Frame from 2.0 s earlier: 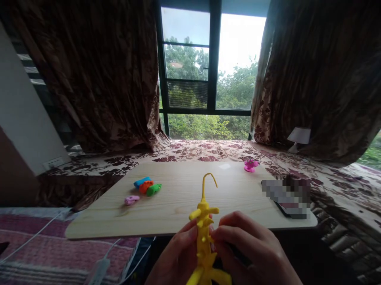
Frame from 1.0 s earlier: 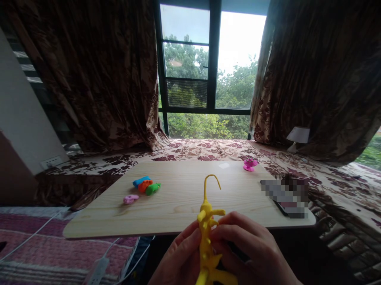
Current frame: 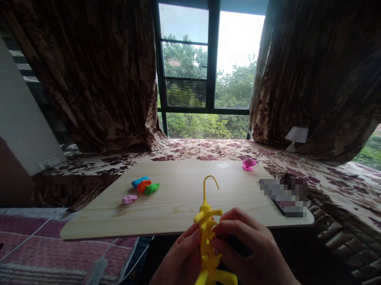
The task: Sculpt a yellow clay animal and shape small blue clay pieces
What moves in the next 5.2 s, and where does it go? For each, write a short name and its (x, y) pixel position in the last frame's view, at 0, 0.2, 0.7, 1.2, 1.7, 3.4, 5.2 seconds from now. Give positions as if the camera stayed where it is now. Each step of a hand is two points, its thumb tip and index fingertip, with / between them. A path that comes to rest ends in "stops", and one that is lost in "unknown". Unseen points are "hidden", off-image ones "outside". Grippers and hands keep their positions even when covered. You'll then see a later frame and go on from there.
left hand: (204, 229)/(213, 215) (200, 229)/(210, 215) (204, 229)/(212, 217) (208, 224)/(219, 227) (208, 226)/(222, 222) (202, 236)/(215, 226) (196, 241)/(206, 234)
right hand: (220, 242)/(213, 238) (220, 243)/(214, 239) (222, 240)/(215, 236) (224, 246)/(215, 240) (224, 243)/(213, 235) (224, 241)/(216, 239) (231, 242)/(213, 235)

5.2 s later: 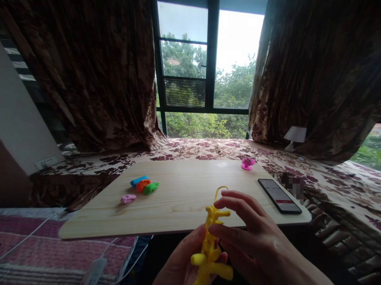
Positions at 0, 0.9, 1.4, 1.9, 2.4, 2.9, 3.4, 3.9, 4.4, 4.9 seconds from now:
yellow clay animal: (209, 242) (211, 245) (213, 245) (218, 241) (219, 241) (209, 240) (210, 236) (207, 222) (208, 223) (210, 239)
left hand: (195, 240)/(204, 233) (205, 230)/(214, 231) (213, 233)/(216, 224) (212, 233)/(212, 220) (219, 237)/(213, 223) (205, 227)/(205, 217) (204, 224)/(207, 217) (209, 224)/(200, 211) (209, 228)/(198, 214) (204, 224)/(205, 214)
right hand: (229, 241)/(211, 234) (232, 231)/(224, 232) (228, 232)/(222, 234) (227, 236)/(223, 229) (227, 230)/(218, 230) (244, 222)/(234, 219) (244, 223)/(232, 216) (227, 231)/(221, 229) (224, 231)/(216, 233) (248, 224)/(238, 218)

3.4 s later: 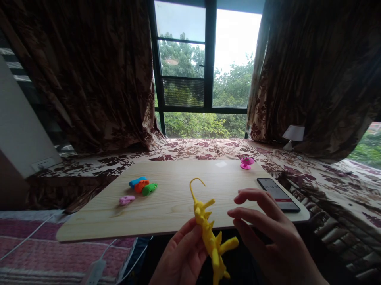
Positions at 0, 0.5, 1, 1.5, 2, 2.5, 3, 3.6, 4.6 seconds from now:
yellow clay animal: (208, 236) (205, 222) (206, 223) (208, 239) (205, 249) (213, 233) (210, 240) (211, 247) (210, 250)
left hand: (202, 224)/(205, 217) (207, 224)/(198, 211) (207, 228)/(196, 214) (202, 224)/(203, 214) (202, 231)/(209, 223) (206, 230)/(208, 218) (203, 223)/(206, 218) (209, 226)/(212, 219) (210, 230)/(214, 227)
right hand: (242, 222)/(230, 215) (225, 231)/(218, 229) (222, 231)/(214, 233) (245, 224)/(236, 217) (220, 266)/(207, 238) (220, 235)/(213, 229) (227, 228)/(223, 219) (226, 227)/(218, 224) (225, 230)/(214, 230)

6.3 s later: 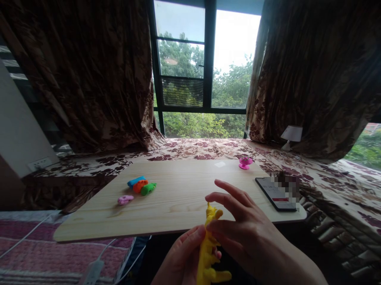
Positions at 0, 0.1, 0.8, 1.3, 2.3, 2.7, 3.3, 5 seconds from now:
yellow clay animal: (207, 247) (208, 246) (210, 244) (215, 231) (215, 237) (212, 234) (215, 234) (210, 254)
left hand: (205, 226)/(215, 228) (204, 226)/(214, 225) (204, 227)/(214, 226) (209, 229)/(208, 220) (211, 232)/(207, 220) (205, 227)/(204, 217) (213, 233)/(207, 223) unknown
right hand: (216, 235)/(210, 236) (225, 233)/(212, 219) (229, 233)/(223, 230) (225, 231)/(217, 223) (226, 229)/(216, 225) (230, 234)/(224, 236) (225, 229)/(217, 231) (214, 238)/(221, 245)

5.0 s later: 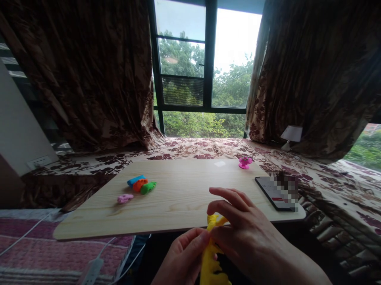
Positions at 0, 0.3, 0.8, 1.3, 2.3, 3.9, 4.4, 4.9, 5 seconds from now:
yellow clay animal: (208, 253) (206, 250) (207, 250) (205, 249) (205, 241) (208, 225) stops
right hand: (213, 237)/(220, 244) (219, 232)/(214, 232) (219, 233)/(219, 239) (224, 230)/(217, 232) (237, 230)/(225, 228) (224, 238)/(222, 224) (225, 230)/(220, 227) (224, 231)/(216, 231) (223, 230)/(215, 230)

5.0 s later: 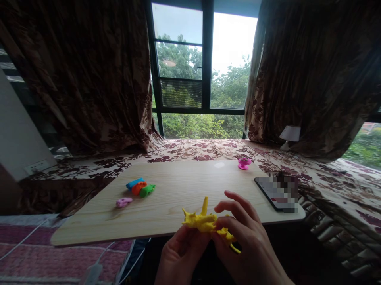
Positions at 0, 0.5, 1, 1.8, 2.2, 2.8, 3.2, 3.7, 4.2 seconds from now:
yellow clay animal: (210, 227) (209, 230) (209, 232) (211, 249) (213, 249) (215, 250) (215, 251) (212, 249) (207, 242)
left hand: (210, 233)/(206, 218) (213, 234)/(209, 220) (209, 233)/(206, 220) (210, 240)/(223, 231) unknown
right hand: (222, 232)/(214, 232) (223, 233)/(216, 234) (224, 236)/(217, 232) (225, 247)/(217, 250) (223, 246)/(218, 250) (225, 245)/(219, 246) (219, 247)/(224, 252) (240, 242)/(230, 245) (232, 249)/(224, 247)

